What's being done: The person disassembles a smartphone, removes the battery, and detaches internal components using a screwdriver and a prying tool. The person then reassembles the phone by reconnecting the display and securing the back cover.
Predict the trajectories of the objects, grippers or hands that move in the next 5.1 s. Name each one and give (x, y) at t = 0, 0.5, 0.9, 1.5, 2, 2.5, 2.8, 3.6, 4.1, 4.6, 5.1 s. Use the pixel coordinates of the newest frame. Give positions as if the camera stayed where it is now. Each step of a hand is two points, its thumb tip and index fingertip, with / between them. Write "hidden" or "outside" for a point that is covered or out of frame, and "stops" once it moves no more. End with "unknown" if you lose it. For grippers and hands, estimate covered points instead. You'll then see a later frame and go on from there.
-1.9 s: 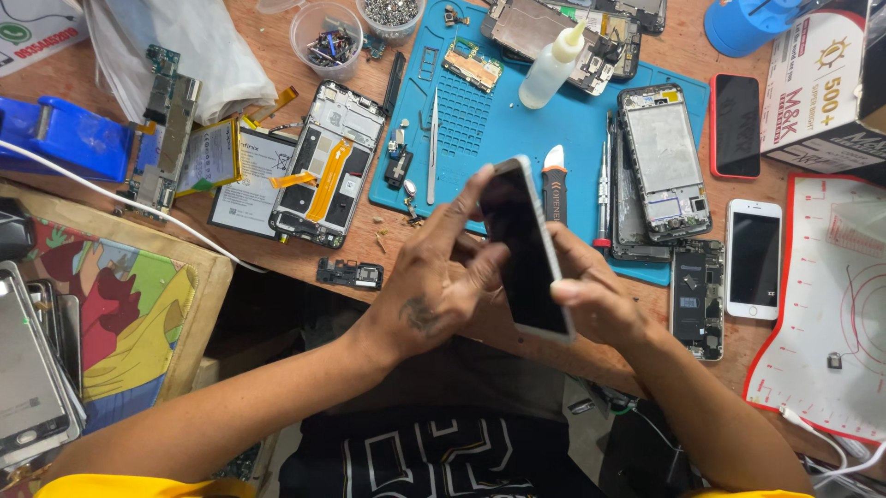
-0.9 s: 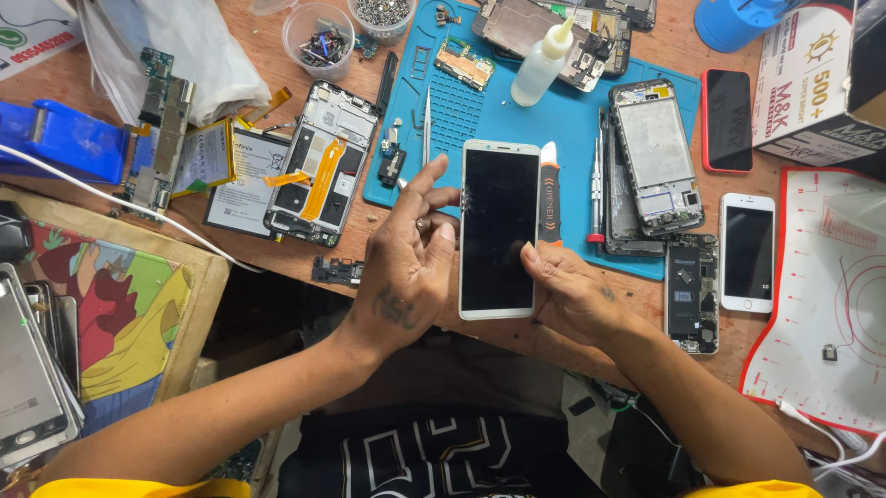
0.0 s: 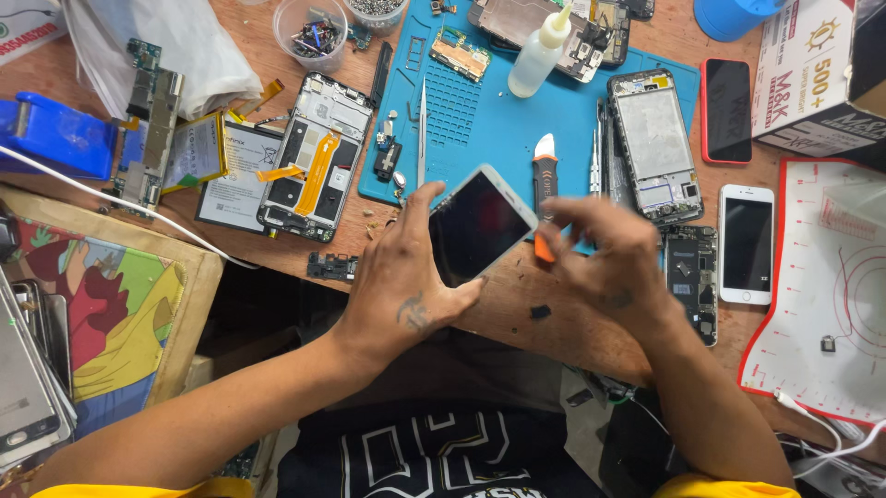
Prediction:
white smartphone with black screen: (464, 238) (452, 253) (453, 253) (455, 255) (455, 258) (456, 257) (454, 256) (455, 258) (464, 261) stops
black and orange prying tool: (545, 198) (553, 197) (596, 202) (585, 220) (580, 226) (574, 232) (579, 216) (565, 218) (595, 186) (589, 223) (593, 196)
silver screwdriver with red cap: (595, 174) (595, 174) (595, 174) (595, 174) (595, 174) (595, 174) (595, 174) (595, 174) (569, 164) (558, 179) (558, 179)
left hand: (479, 281)/(436, 186) (467, 290)/(435, 210) (471, 291)/(437, 213) (475, 289)/(441, 222) stops
right hand: (534, 240)/(544, 217) (549, 219)/(572, 195) (591, 210)/(611, 195) (548, 223)/(549, 201) (534, 231)/(542, 207) (523, 230)/(540, 210) (528, 219)/(543, 203) (518, 219)/(534, 200) (543, 204)/(555, 187) (531, 229)/(551, 207) (538, 208)/(550, 194)

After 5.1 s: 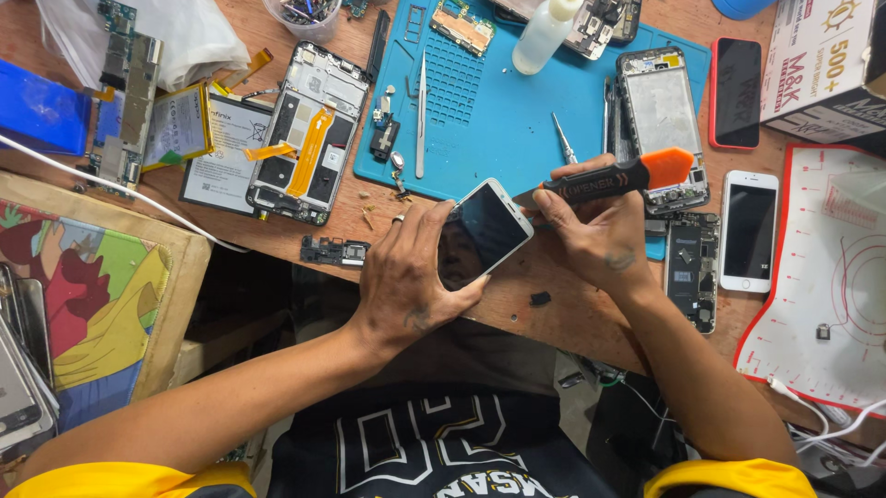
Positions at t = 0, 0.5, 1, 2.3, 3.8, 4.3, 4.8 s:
white smartphone with black screen: (465, 245) (469, 240) (466, 219) (455, 258) (460, 274) (467, 263) (487, 220)
black and orange prying tool: (604, 181) (612, 185) (605, 187) (598, 241) (584, 226) (583, 215) (607, 183)
left hand: (484, 280)/(451, 203) (489, 278)/(450, 198) (468, 225)/(447, 198) (466, 245)/(480, 199) (461, 245)/(471, 223) (480, 239)/(491, 213) (501, 207)/(453, 93)
right hand: (543, 194)/(556, 179) (544, 206)/(556, 181) (543, 201)/(543, 179) (528, 253)/(532, 229) (521, 250)/(524, 228) (518, 258)/(520, 230) (547, 220)/(549, 196)

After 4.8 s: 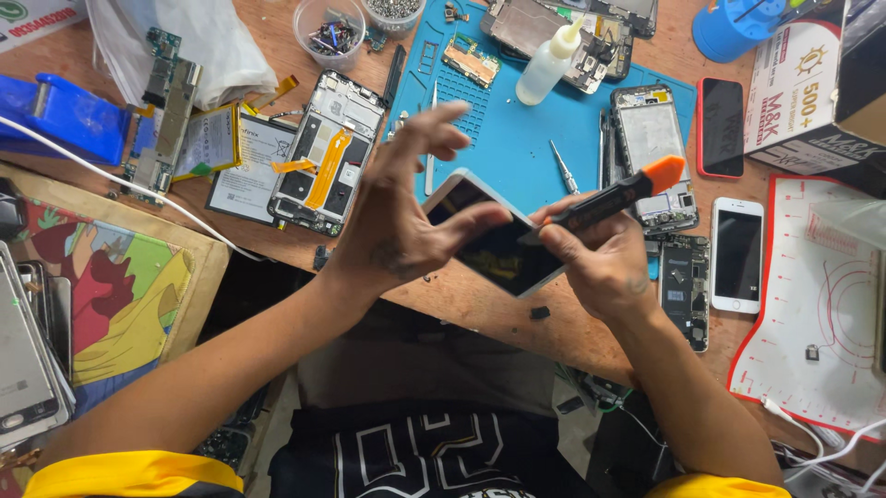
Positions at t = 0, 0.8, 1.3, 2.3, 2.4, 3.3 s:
white smartphone with black screen: (491, 232) (475, 213) (476, 217) (487, 240) (490, 236) (479, 203)
black and orange prying tool: (604, 202) (630, 207) (626, 227) (613, 215) (613, 210) (641, 241)
left hand: (505, 219)/(463, 117) (486, 243)/(478, 260) (485, 246)/(477, 267) (495, 266)/(488, 275) (499, 266)/(497, 264) (483, 230)/(470, 231)
right hand: (548, 235)/(550, 213) (570, 220)/(566, 200) (556, 231)/(568, 212) (557, 230)/(566, 228) (568, 230)/(574, 228) (568, 239)/(584, 231)

